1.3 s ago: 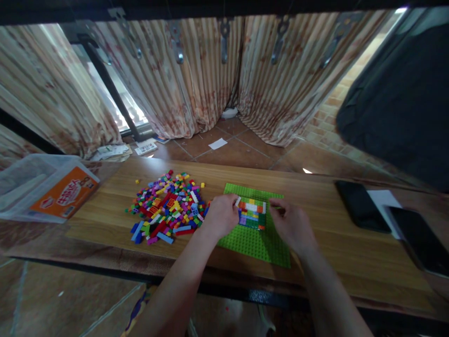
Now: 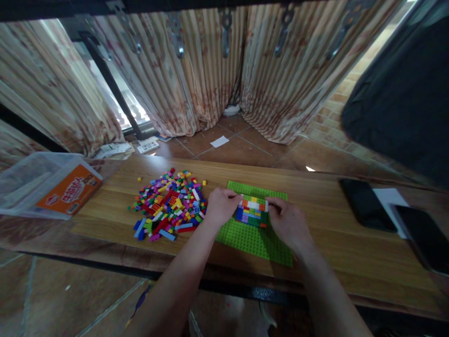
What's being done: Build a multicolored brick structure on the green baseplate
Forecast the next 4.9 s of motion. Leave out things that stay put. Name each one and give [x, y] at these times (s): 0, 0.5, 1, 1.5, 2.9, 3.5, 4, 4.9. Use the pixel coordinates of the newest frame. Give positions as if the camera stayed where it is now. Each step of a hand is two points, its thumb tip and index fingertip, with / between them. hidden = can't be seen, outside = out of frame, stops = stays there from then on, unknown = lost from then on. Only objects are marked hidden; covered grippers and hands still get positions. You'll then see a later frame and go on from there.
small light blue brick: hidden hidden hidden hidden [208, 195] [245, 208] [246, 209] [253, 212]
left hand: [241, 196]/[242, 203] [241, 197]/[242, 203] [242, 200]/[246, 204] [242, 204]/[246, 204] [208, 198]/[212, 195] [245, 212]/[247, 196] [248, 207]/[247, 199] [245, 217]/[254, 216]
right hand: [272, 206]/[264, 200] [272, 206]/[263, 200] [274, 206]/[268, 197] [271, 206]/[264, 199] [278, 191]/[276, 188] [246, 211]/[241, 208] [246, 212]/[241, 207] [259, 212]/[254, 200]

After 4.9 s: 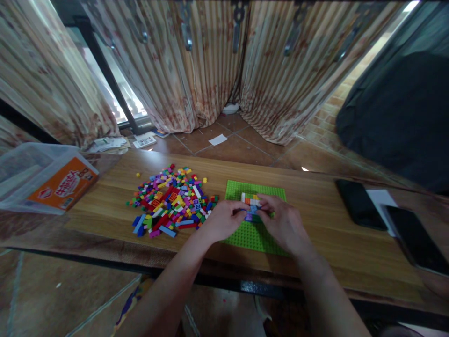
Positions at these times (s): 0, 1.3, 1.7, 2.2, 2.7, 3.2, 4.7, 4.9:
long white brick: [210, 222] [210, 222] [210, 222] [210, 222] [210, 222] [210, 222] [216, 209] [215, 211]
left hand: [246, 214]/[255, 214] [249, 216]/[257, 210] [248, 218]/[255, 210] [241, 207]/[247, 203] [168, 164]/[175, 167] [156, 171]/[161, 171] [212, 204]/[218, 203] [182, 191]/[186, 193]
right hand: [260, 210]/[255, 198] [261, 209]/[254, 212] [259, 210]/[254, 212] [278, 197]/[274, 196] [240, 212]/[234, 211] [209, 229]/[204, 218] [219, 216]/[213, 211] [219, 216]/[217, 210]

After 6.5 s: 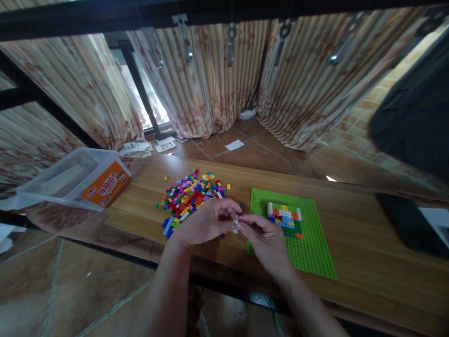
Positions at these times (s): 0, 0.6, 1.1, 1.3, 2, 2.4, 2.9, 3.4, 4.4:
tiny light green brick: hidden hidden [226, 209] [225, 209] [233, 214] [230, 217] [232, 215] [243, 223] hidden
left hand: [242, 229]/[243, 219] [225, 213]/[227, 200] [226, 216]/[227, 203] [229, 215]/[230, 202] [219, 214]/[221, 214] [216, 216]/[219, 214] [239, 222]/[235, 222] [175, 203]/[181, 200] [182, 205]/[187, 200]
right hand: [238, 225]/[236, 222] [236, 222]/[231, 221] [232, 211]/[227, 209] [230, 209]/[226, 209] [234, 214]/[232, 215] [231, 217]/[226, 217] [236, 218]/[233, 216] [244, 224]/[243, 222] [237, 225]/[236, 220]

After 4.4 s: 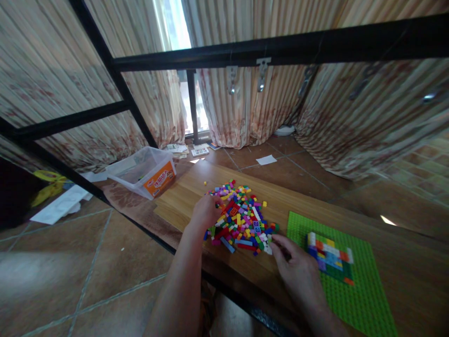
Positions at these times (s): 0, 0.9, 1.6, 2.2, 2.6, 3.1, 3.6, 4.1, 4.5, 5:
small orange brick: hidden [291, 232] [299, 235] [293, 234] [281, 237] [277, 235] [275, 235] [274, 236] [274, 234] [275, 231]
left hand: [218, 210]/[223, 207] [287, 237]/[287, 240] [289, 239]/[290, 241] [285, 233]/[282, 231] [253, 226]/[257, 227] [240, 216]/[248, 213] [213, 213]/[219, 208] [214, 216]/[221, 213] [216, 215]/[224, 212] [222, 206]/[225, 206]
right hand: [273, 244]/[270, 239] [284, 236]/[283, 229] [289, 235]/[284, 233] [290, 234]/[284, 230] [278, 240]/[270, 233] [277, 240]/[270, 231] [280, 240]/[276, 233] [279, 241]/[275, 233] [274, 243]/[269, 238] [252, 248]/[246, 248]

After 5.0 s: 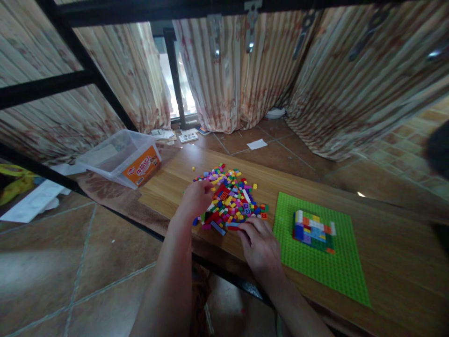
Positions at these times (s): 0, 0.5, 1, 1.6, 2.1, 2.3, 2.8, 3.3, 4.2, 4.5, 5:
long red brick: [234, 228] [245, 215] [308, 220] [332, 228] [310, 228] [311, 228] [311, 226] [311, 230] [311, 232] [325, 231] [315, 229]
left hand: [211, 191]/[214, 191] [220, 185]/[222, 186] [271, 209]/[278, 211] [289, 222]/[297, 223] [299, 232]/[308, 232] [298, 231]/[309, 231] [296, 230]/[309, 229] [297, 232]/[309, 229] [298, 231]/[308, 227] [291, 222]/[296, 217] [301, 226]/[307, 224]
right hand: [241, 230]/[236, 230] [252, 220]/[246, 217] [314, 228]/[307, 220] [336, 236]/[333, 231] [313, 240]/[309, 243] [311, 238]/[307, 242] [308, 236]/[304, 240] [335, 237]/[326, 232] [313, 237]/[307, 231] [336, 238]/[325, 233] [329, 234]/[318, 232]

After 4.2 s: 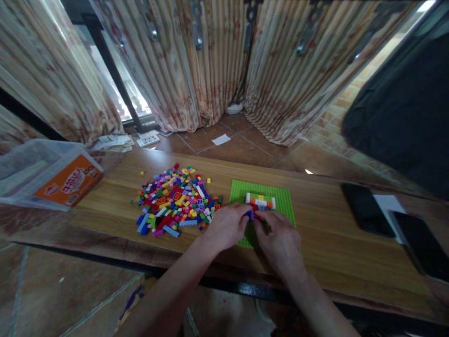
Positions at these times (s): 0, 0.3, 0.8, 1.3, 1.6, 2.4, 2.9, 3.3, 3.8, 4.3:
long red brick: [256, 214] [266, 211] [259, 211] stops
left hand: [246, 217]/[255, 211] [240, 210]/[245, 204] [249, 211]/[254, 208] [253, 212]/[257, 212] [253, 210]/[254, 215] [216, 184]/[221, 181] [176, 177]/[181, 174] [169, 191]/[175, 194] [172, 195]/[174, 192] [173, 197]/[176, 195]
right hand: [258, 219]/[254, 214] [274, 215]/[267, 212] [269, 213]/[262, 213] [269, 213]/[262, 214] [270, 212]/[262, 215] [293, 202]/[289, 200] [240, 216]/[234, 214] [218, 217]/[213, 216] stops

